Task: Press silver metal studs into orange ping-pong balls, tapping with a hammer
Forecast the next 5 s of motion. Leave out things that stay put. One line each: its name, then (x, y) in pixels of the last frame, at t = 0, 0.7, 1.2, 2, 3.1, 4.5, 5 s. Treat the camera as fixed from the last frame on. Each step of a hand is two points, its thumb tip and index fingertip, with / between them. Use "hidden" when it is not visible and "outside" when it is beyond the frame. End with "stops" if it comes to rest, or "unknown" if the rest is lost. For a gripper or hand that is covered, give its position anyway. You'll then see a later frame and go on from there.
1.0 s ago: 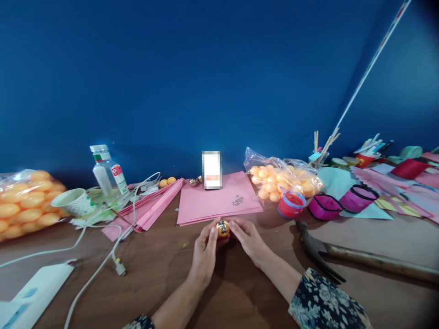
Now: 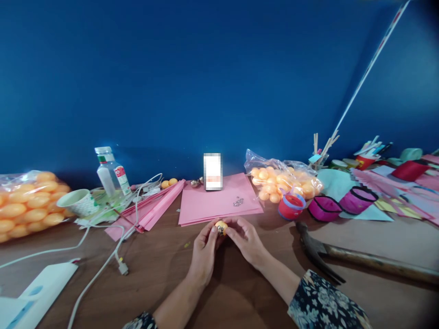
orange ping-pong ball with silver studs: (222, 228) (222, 231) (221, 228) (222, 229) (219, 232) (220, 237) (220, 237)
left hand: (216, 229)/(217, 217) (219, 230)/(220, 219) (220, 230)/(220, 219) (218, 228)/(222, 220) (219, 230)/(219, 218) (221, 233)/(225, 225) (221, 233)/(225, 225)
right hand: (226, 230)/(225, 225) (229, 226)/(226, 223) (225, 234)/(224, 224) (223, 237)/(223, 221) (225, 243)/(223, 228) unknown

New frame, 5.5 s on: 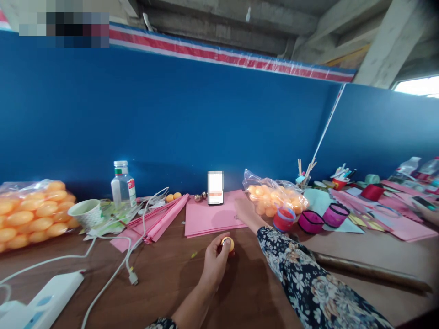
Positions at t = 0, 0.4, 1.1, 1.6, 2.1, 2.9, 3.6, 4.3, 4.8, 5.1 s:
orange ping-pong ball with silver studs: (228, 244) (226, 242) (225, 235) stops
left hand: (230, 239)/(231, 233) (229, 240)/(225, 229) (225, 237)/(220, 226) stops
right hand: (232, 199)/(233, 196) (228, 218)/(226, 220) (233, 232)/(233, 233) (233, 233)/(234, 235) (234, 233)/(233, 235) stops

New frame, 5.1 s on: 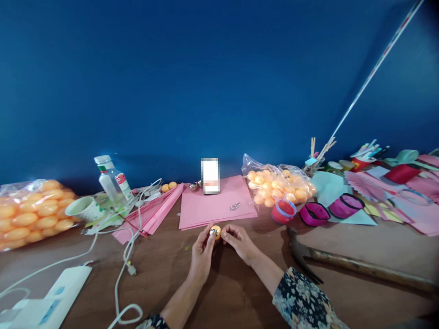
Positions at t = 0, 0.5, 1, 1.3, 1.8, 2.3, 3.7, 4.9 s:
right hand: (222, 233)/(223, 238) (222, 234)/(223, 238) (221, 234)/(223, 239) (221, 234)/(224, 236) (222, 234)/(223, 237) (222, 234)/(224, 236) (221, 239)/(217, 231) (220, 243)/(218, 228)

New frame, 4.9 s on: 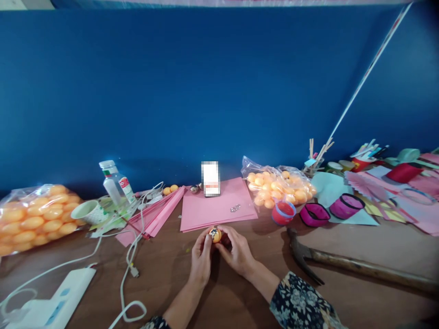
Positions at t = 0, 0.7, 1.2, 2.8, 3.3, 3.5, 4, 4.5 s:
small silver metal stud: hidden hidden hidden hidden hidden (232, 216) (223, 230) (224, 229)
right hand: (221, 244)/(218, 229) (219, 245)/(219, 227) (220, 243)/(218, 227) (241, 203)/(239, 206) (241, 204)/(240, 204) (233, 216)/(232, 217) (226, 232)/(224, 231) (225, 230)/(225, 231)

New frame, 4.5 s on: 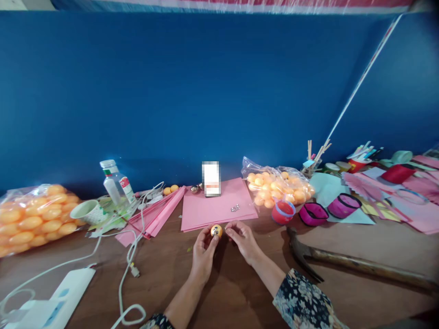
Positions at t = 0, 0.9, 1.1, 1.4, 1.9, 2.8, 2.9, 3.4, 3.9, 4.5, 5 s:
right hand: (227, 229)/(227, 230) (225, 232)/(225, 236) stops

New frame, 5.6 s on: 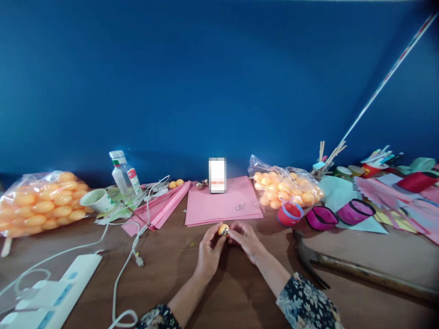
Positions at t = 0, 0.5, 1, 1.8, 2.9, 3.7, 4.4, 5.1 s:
right hand: (229, 231)/(231, 232) (228, 231)/(227, 227) (229, 237)/(222, 225) (225, 240)/(221, 229) (224, 241)/(220, 225) (227, 240)/(223, 228) stops

